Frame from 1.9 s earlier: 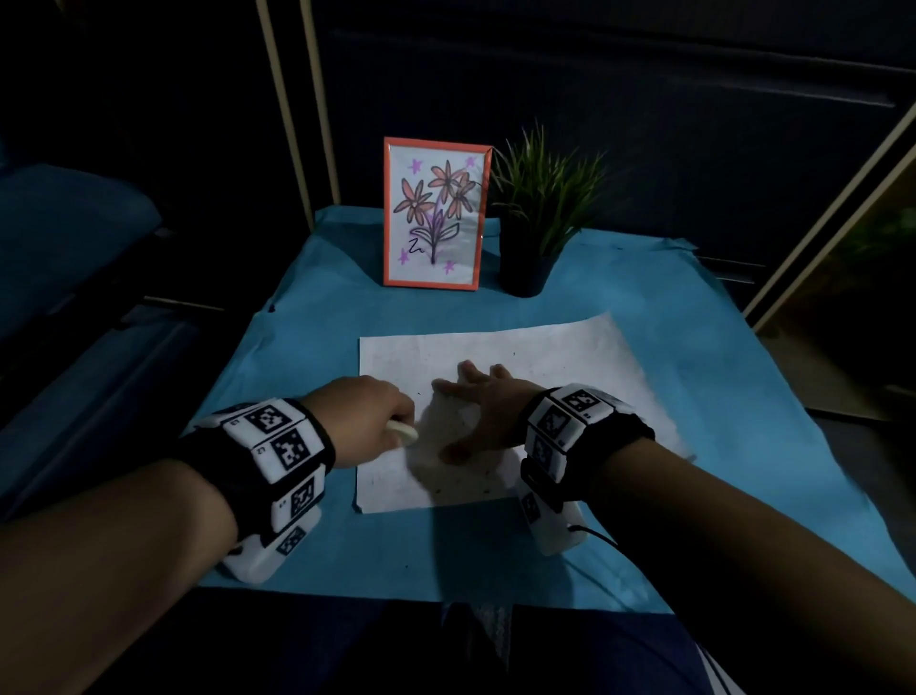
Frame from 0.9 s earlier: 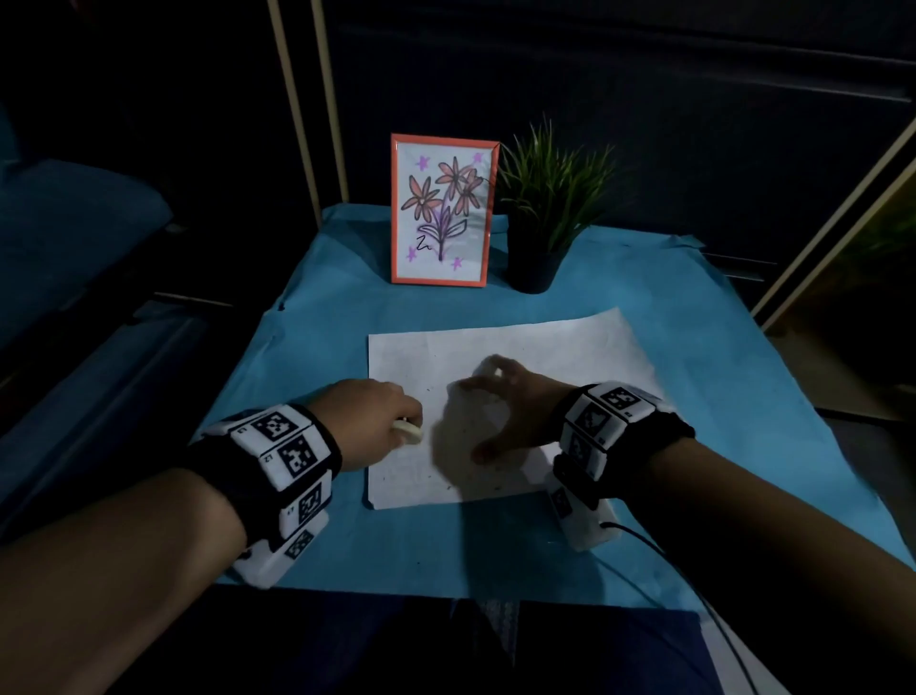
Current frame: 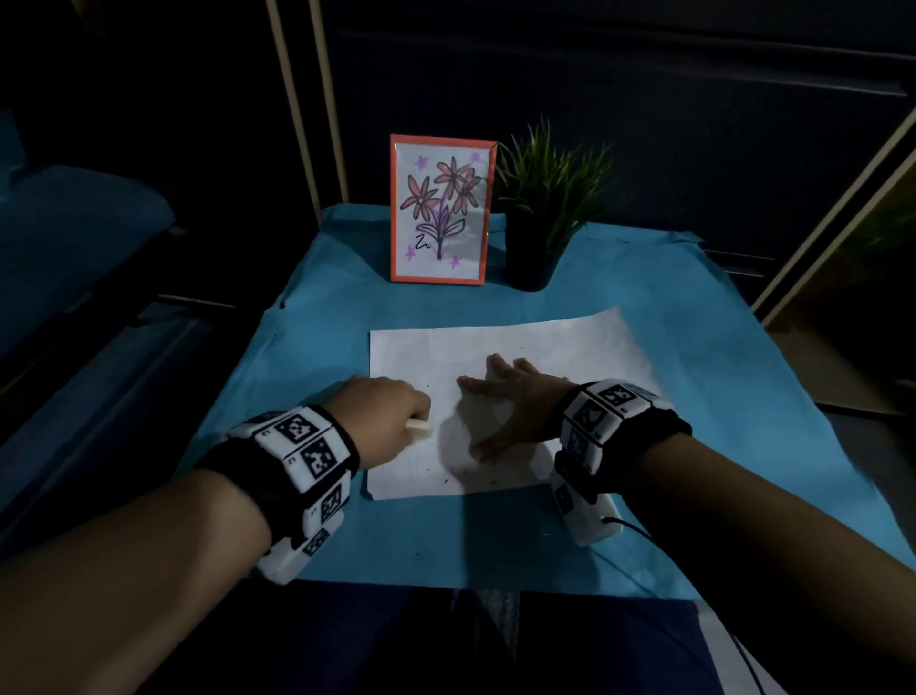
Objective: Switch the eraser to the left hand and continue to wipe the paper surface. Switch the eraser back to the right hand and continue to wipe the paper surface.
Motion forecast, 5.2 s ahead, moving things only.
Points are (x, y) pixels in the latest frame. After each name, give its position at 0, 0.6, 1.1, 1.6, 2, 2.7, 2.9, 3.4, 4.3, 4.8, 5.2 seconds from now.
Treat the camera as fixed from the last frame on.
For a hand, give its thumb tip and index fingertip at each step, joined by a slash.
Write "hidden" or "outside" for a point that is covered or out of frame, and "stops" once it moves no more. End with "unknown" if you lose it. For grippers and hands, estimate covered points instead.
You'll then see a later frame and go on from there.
small white eraser: (418, 426) (410, 436) (416, 449) (413, 460) (425, 462) (422, 464) (425, 458) (425, 471) (406, 432) (425, 342) hidden
left hand: (427, 429)/(417, 431) (422, 442)/(416, 440) (425, 454)/(421, 453) (420, 467)/(419, 461) (432, 470)/(436, 464) (431, 470)/(432, 468) (430, 462)/(431, 460) (429, 481)/(433, 477) (418, 440)/(420, 435) (430, 347)/(418, 328) (415, 406)/(409, 349)
right hand: (471, 454)/(459, 375) (471, 455)/(460, 375) (472, 455)/(461, 376) (472, 455)/(460, 376) (471, 457)/(459, 376) (471, 457)/(459, 376) (471, 457)/(459, 375) (472, 457)/(459, 377) (476, 454)/(464, 376) (427, 359)/(429, 344) (437, 346)/(441, 342)

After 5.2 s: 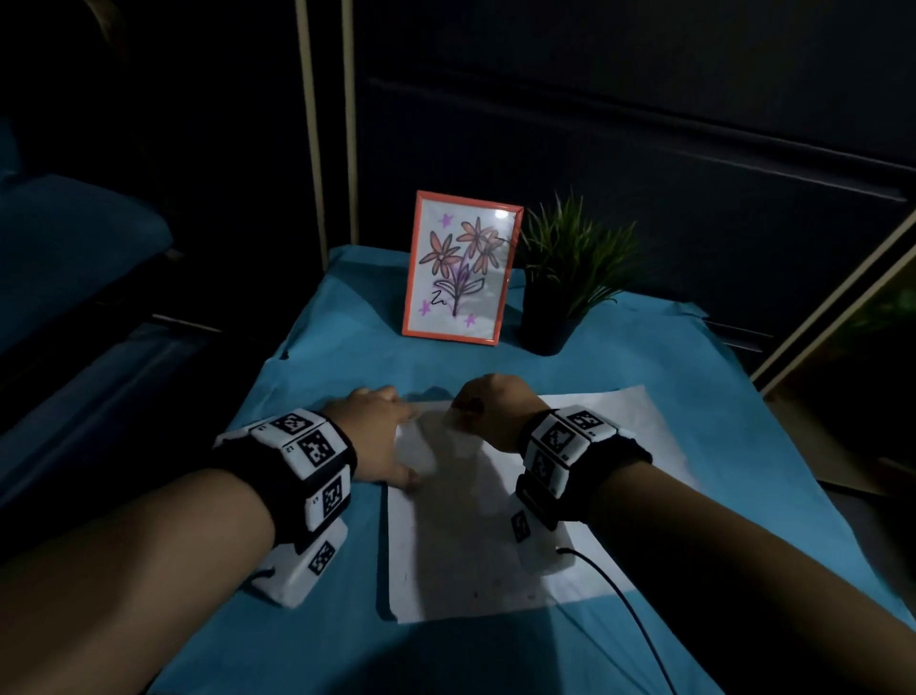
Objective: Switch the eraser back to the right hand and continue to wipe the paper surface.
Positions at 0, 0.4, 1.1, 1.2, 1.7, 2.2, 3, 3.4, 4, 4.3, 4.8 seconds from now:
small white eraser: hidden hidden hidden hidden hidden hidden hidden hidden (435, 464) (433, 470) (430, 482)
left hand: (426, 483)/(420, 413) (425, 489)/(418, 416) (428, 490)/(420, 417) (427, 494)/(423, 418) (422, 490)/(423, 420) (423, 494)/(421, 425) (427, 490)/(428, 426) (425, 493)/(420, 432) (427, 489)/(425, 407) (425, 513)/(416, 414) (429, 519)/(417, 416)
right hand: (452, 415)/(455, 408) (438, 431)/(433, 434) (437, 414)/(438, 418) (435, 415)/(437, 419) (445, 407)/(447, 402) (437, 411)/(435, 409) (428, 429)/(437, 438) (432, 425)/(434, 428) (438, 458)/(432, 463) (440, 445)/(428, 448) (437, 473)/(432, 480)

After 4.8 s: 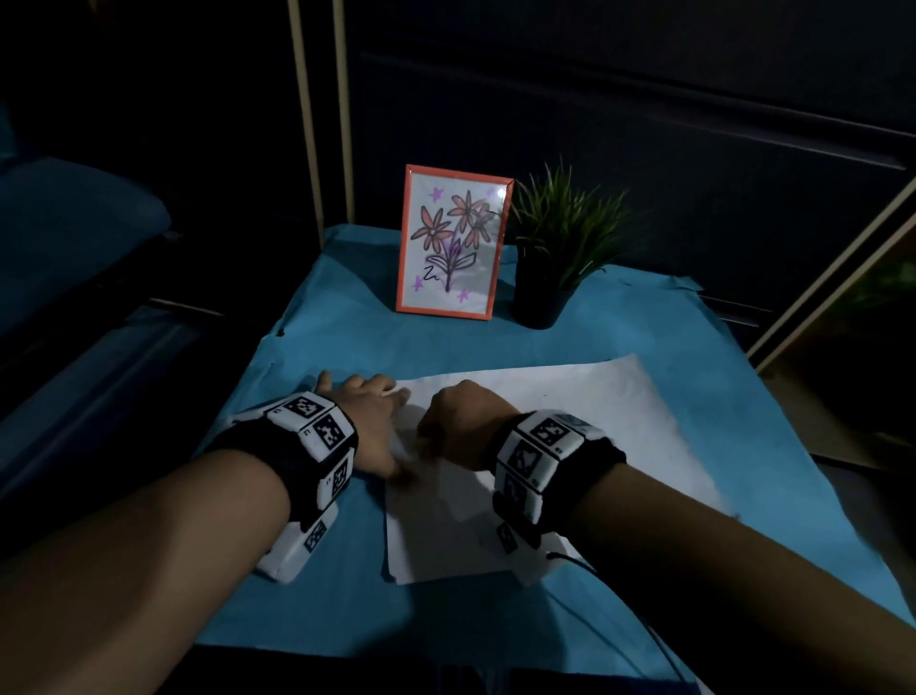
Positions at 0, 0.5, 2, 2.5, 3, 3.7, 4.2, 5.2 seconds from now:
small white eraser: (424, 447) (426, 458) (429, 465) (427, 470) (436, 478) (440, 464) (443, 454) (446, 471)
left hand: (423, 481)/(411, 386) (423, 482)/(411, 384) (418, 490)/(408, 387) (419, 489)/(407, 386) (421, 490)/(408, 386) (432, 487)/(411, 389) (448, 510)/(423, 409) (442, 506)/(423, 398)
right hand: (430, 439)/(426, 446) (425, 451)/(425, 456) (437, 456)/(425, 462) (430, 465)/(423, 466) (438, 475)/(432, 469) (482, 441)/(483, 436) (449, 449)/(434, 447) (443, 431)/(436, 430)

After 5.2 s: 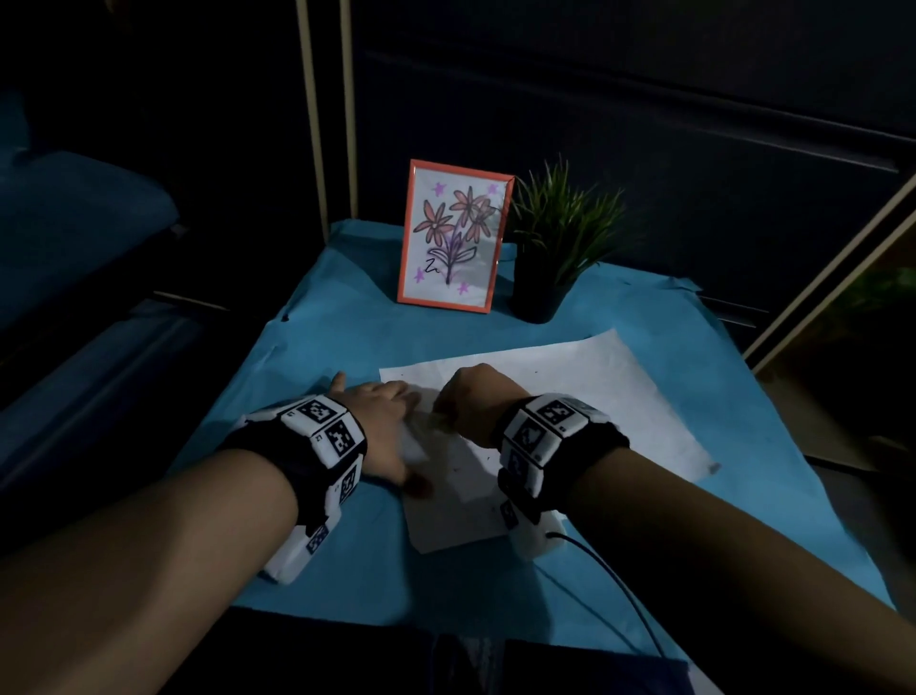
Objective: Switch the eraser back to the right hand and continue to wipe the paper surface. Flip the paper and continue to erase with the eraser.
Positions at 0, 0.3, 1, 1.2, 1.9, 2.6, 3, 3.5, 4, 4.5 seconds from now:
small white eraser: (441, 456) (442, 461) (454, 419) (447, 418) (440, 455) (433, 483) (433, 502) (442, 517) (541, 474) hidden
white sheet of paper: (531, 431) (531, 431) (534, 432) (539, 435) (540, 450) (540, 450) (540, 450) (540, 450) (540, 450) (547, 430)
left hand: (437, 489)/(421, 386) (436, 488)/(422, 386) (430, 477)/(421, 392) (427, 472)/(422, 388) (424, 502)/(419, 390) (412, 515)/(417, 397) (416, 516)/(418, 397) (415, 517)/(414, 394) (465, 376)/(452, 346) (482, 355)/(476, 356)
right hand: (439, 417)/(432, 417) (445, 454)/(438, 452) (450, 416)/(449, 411) (448, 417)/(442, 414) (437, 444)/(441, 450) (434, 473)/(434, 477) (432, 492)/(433, 496) (438, 511)/(436, 510) (540, 473)/(531, 465) (555, 466)/(549, 458)

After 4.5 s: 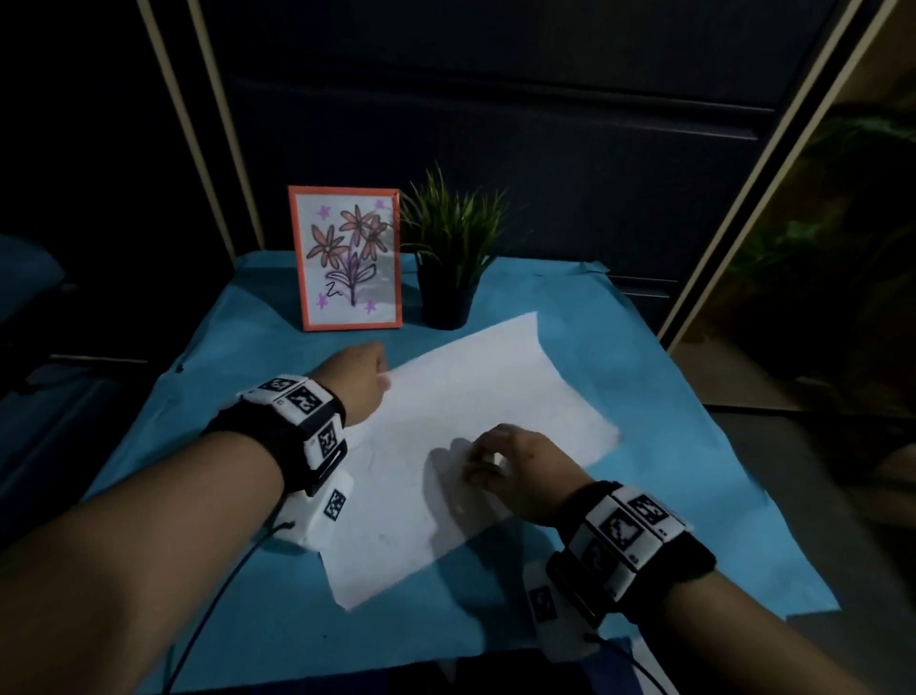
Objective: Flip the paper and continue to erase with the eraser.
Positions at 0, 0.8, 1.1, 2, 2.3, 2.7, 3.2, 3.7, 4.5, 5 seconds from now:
small white eraser: hidden hidden (486, 325) (468, 427) (476, 425) (458, 421) (451, 432) (457, 433) (455, 440) (464, 425)
white sheet of paper: (451, 438) (449, 347) (382, 360) (337, 458) (334, 448) (307, 463) (294, 460) stops
left hand: (387, 373)/(380, 376) (325, 320)/(343, 323) (284, 341)/(285, 346) (361, 428)/(358, 402) (401, 500)/(420, 424) (430, 489)/(433, 420) (426, 505)/(432, 410) stops
right hand: (470, 472)/(465, 464) (545, 344)/(559, 330) (477, 319)/(484, 326) (463, 422)/(471, 422) (469, 420)/(476, 421) (451, 420)/(460, 416) (447, 432)/(460, 437) (454, 433)/(463, 436) (448, 440)/(458, 446) (455, 432)/(460, 432)

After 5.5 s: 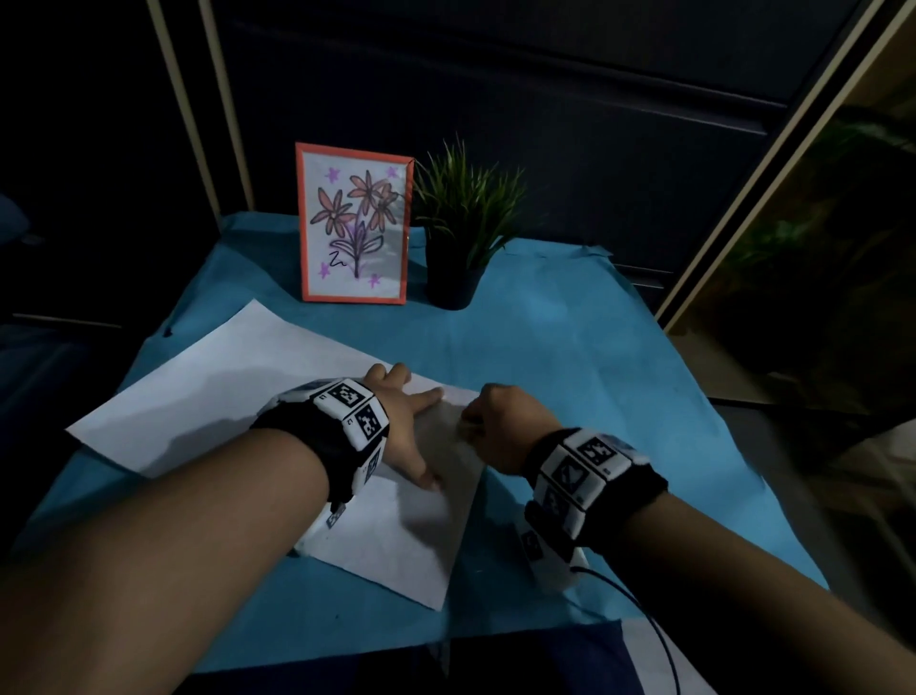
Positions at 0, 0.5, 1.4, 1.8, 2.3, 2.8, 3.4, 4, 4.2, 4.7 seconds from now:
small white eraser: (468, 428) (453, 444) (470, 429) (473, 433) (475, 444) (473, 436) (486, 417) (489, 415) (460, 436) (479, 425)
right hand: (465, 431)/(473, 442) (454, 442)/(464, 453) (464, 430)/(473, 440) (473, 439)/(482, 451) (473, 447)/(495, 459) (474, 437)/(501, 447) (481, 420)/(505, 426) (483, 419)/(503, 424) (462, 440)/(481, 446) (471, 425)/(487, 429)

